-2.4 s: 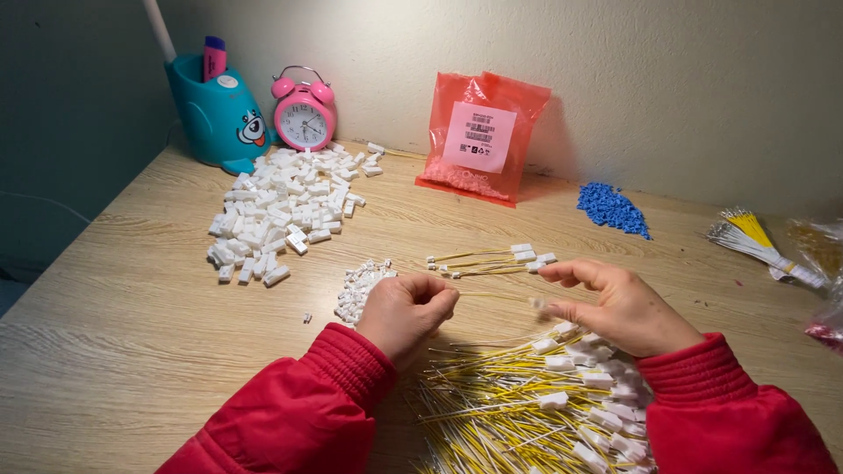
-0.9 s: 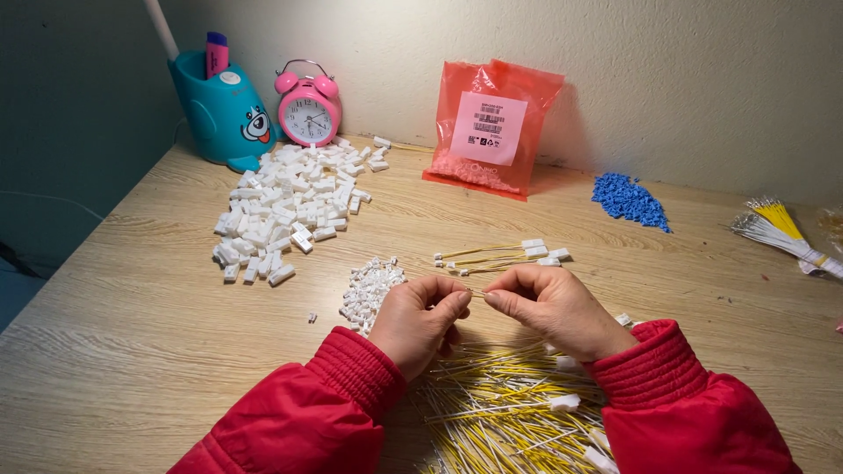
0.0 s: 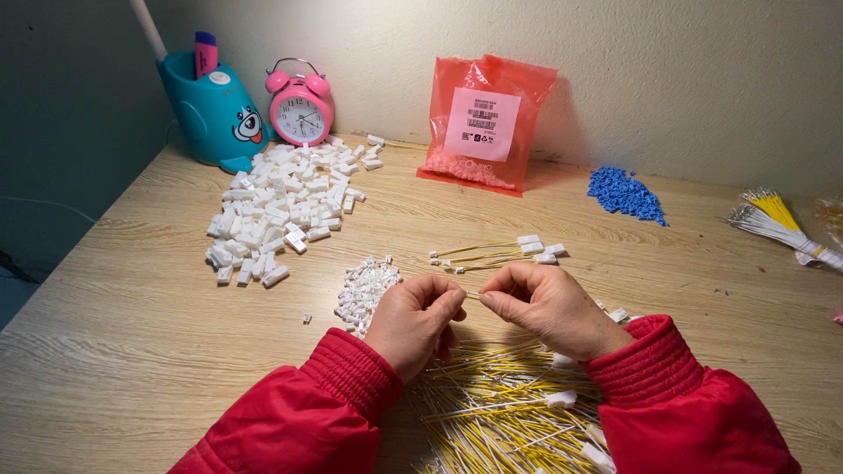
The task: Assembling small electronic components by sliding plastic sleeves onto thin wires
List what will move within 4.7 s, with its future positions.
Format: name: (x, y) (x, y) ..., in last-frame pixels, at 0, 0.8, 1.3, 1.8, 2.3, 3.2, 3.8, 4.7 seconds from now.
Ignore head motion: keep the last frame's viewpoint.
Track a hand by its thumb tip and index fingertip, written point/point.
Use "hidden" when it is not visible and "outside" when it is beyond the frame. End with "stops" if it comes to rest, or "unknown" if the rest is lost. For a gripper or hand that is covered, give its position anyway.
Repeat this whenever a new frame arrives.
left hand: (466, 293)/(466, 300) (464, 293)/(467, 299) (466, 293)/(466, 300) (391, 252)/(380, 251) (390, 247)/(390, 260) (458, 309)/(453, 297) (462, 312)/(457, 300) (457, 308)/(446, 289)
right hand: (484, 300)/(482, 294) (477, 296)/(472, 293) (479, 291)/(473, 293) (485, 299)/(478, 296) (481, 303)/(474, 300) (483, 309)/(474, 306) (477, 308)/(476, 312) (479, 306)/(476, 313)

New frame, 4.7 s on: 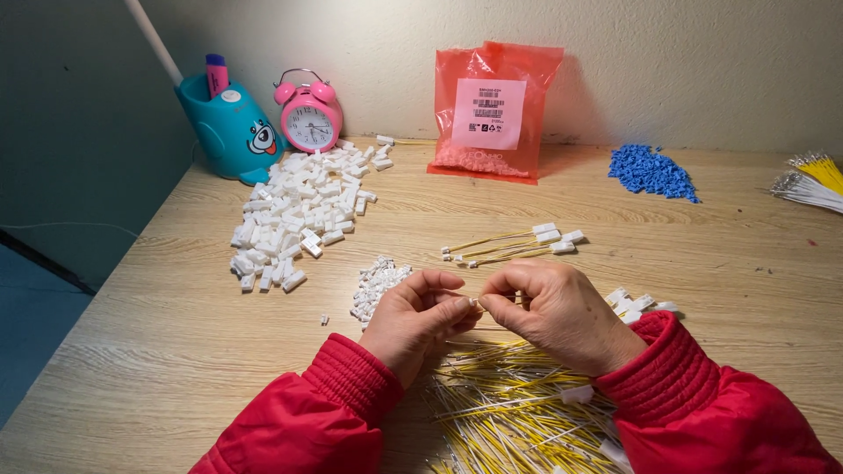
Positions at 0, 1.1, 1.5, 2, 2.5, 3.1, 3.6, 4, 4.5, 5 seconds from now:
yellow and white wire pair with white plug: (487, 303) (471, 301) (473, 301) (475, 297) (477, 303) (494, 277) (510, 287) stops
yellow and white wire pair with white plug: hidden hidden hidden hidden hidden hidden (542, 332) (547, 309) (518, 325) (527, 313)
small white connector sleeve: (473, 302) (462, 295) (463, 295) (464, 294) (468, 301) (466, 283) (468, 294) (468, 294) (468, 294) hidden
left hand: (466, 303)/(455, 285) (459, 291)/(450, 278) (459, 291)/(450, 277) (459, 294)/(452, 278) (461, 300)/(454, 280) (464, 285)/(454, 270) (464, 289)/(459, 252) (484, 305)/(487, 281) (520, 331)/(516, 339) (474, 307)/(475, 316)
right hand: (485, 301)/(483, 308) (478, 300)/(471, 298) (483, 299)/(487, 301) (486, 292)/(489, 295) (484, 298)/(488, 299) (501, 278)/(501, 272) (600, 320)/(595, 317) (606, 307)/(589, 300) (546, 329)/(533, 322) (559, 284)/(546, 272)

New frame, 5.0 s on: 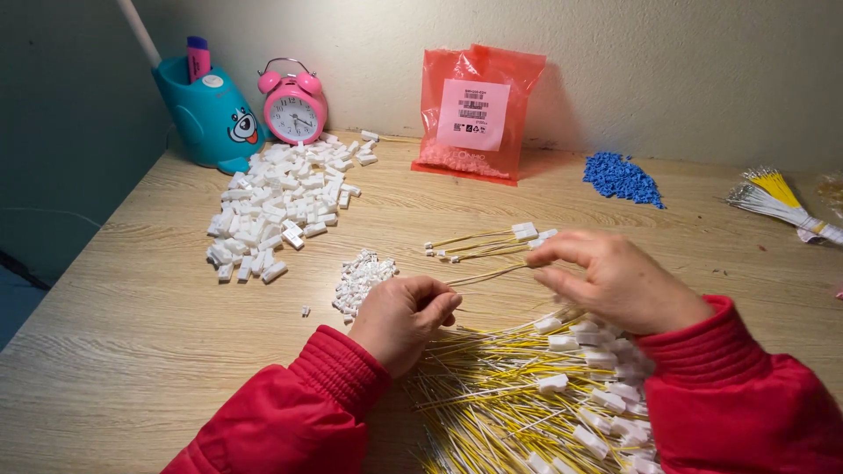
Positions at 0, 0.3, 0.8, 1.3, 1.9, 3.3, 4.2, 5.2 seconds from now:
yellow and white wire pair with white plug: (507, 305) (468, 301) (469, 296) (470, 292) (471, 293) (474, 291) (473, 299) (469, 296)
left hand: (457, 299)/(457, 308) (460, 298)/(465, 306) (467, 307)/(467, 297) (465, 294)/(459, 285) (464, 298)/(465, 296) (447, 292)/(452, 284) (452, 302)/(457, 294) (457, 297)/(458, 287)
right hand: (538, 277)/(526, 266) (464, 308)/(453, 299) (475, 294)/(469, 300) (476, 291)/(470, 297) (476, 296)/(471, 297) (478, 292)/(470, 297) (472, 299)/(475, 309) (470, 293)/(466, 299)

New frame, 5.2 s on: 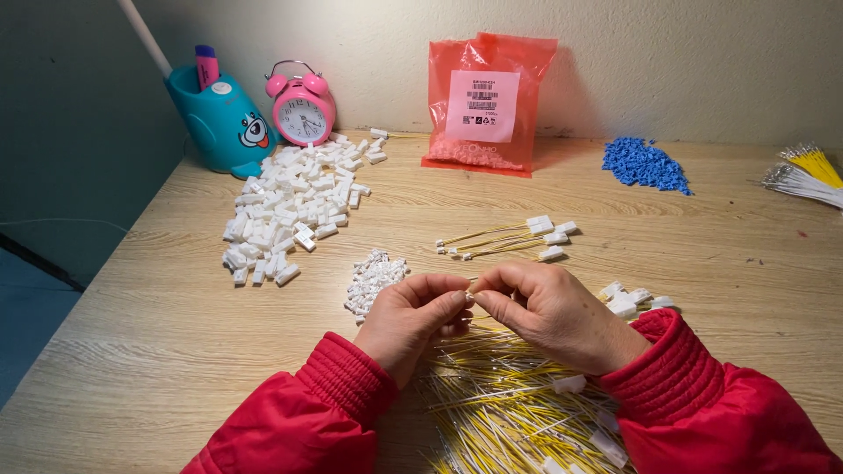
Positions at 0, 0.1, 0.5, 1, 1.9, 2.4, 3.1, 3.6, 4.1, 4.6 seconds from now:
yellow and white wire pair with white plug: (479, 295) (477, 295) (472, 294) (479, 293) (479, 297) (477, 295) (485, 270) stops
small white connector sleeve: (469, 295) (469, 295) (454, 289) (460, 292) (466, 297) (468, 295) (443, 259) stops
left hand: (467, 296)/(469, 285) (464, 293)/(465, 282) (450, 287)/(450, 271) (455, 291)/(454, 272) (462, 297)/(458, 273) (463, 296)/(458, 270) (474, 308)/(478, 276) (479, 314)/(484, 286) (480, 317)/(488, 291) (480, 306)/(486, 286)
right hand: (480, 293)/(475, 299) (478, 288)/(471, 295) (473, 297)/(478, 307) (483, 292)/(490, 304) (478, 295)/(490, 306) (476, 294)/(484, 303) (569, 328)/(566, 321) (567, 329)/(567, 324) (562, 337)/(560, 331) (564, 320)/(560, 321)

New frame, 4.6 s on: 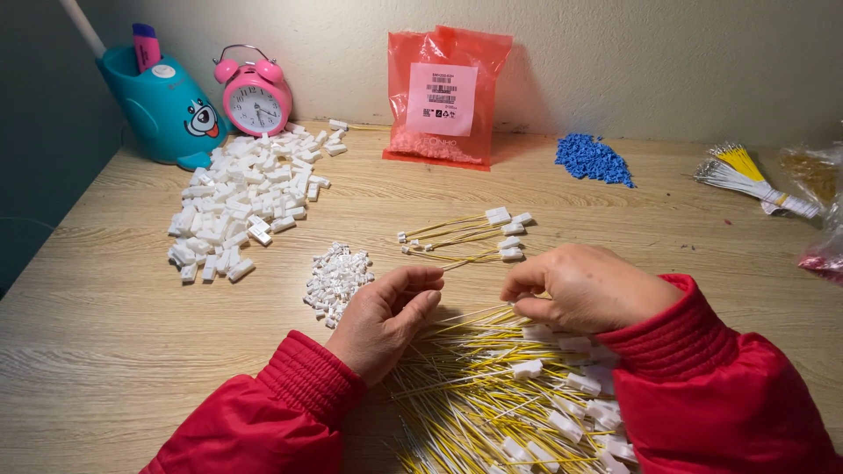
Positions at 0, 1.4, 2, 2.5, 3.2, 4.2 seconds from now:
yellow and white wire pair with white plug: (474, 313) (437, 273) (439, 285) stops
left hand: (441, 294)/(447, 275) (418, 290)/(423, 290) (408, 276)/(417, 271) (422, 289)/(424, 291) (412, 303)/(412, 288) (419, 290)/(422, 289)
right hand: (521, 305)/(517, 307) (438, 278)/(425, 277) (441, 282)/(442, 294) (438, 290)/(437, 295) stops

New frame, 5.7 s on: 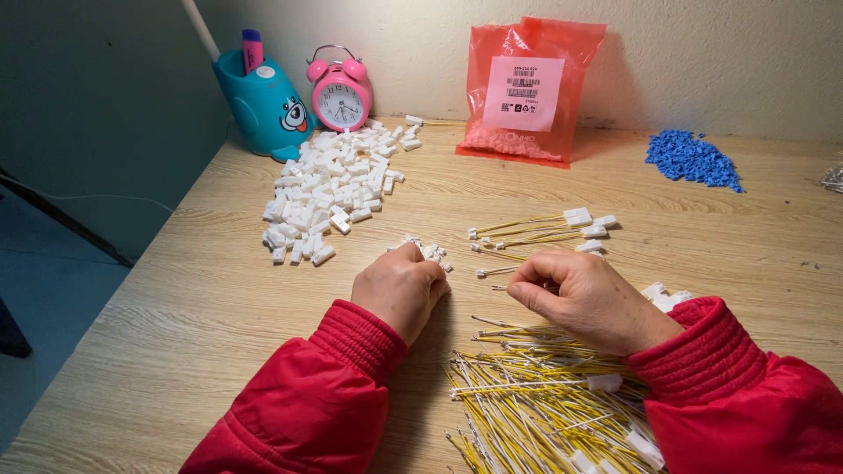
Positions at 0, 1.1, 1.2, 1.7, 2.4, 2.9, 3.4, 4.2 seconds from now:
left hand: (441, 283)/(436, 288) (483, 285)/(486, 275) (485, 285)/(488, 275) (488, 287)/(488, 270) (489, 289)/(486, 271) (490, 290)/(485, 272) (496, 292)/(487, 275) (500, 293)/(491, 271)

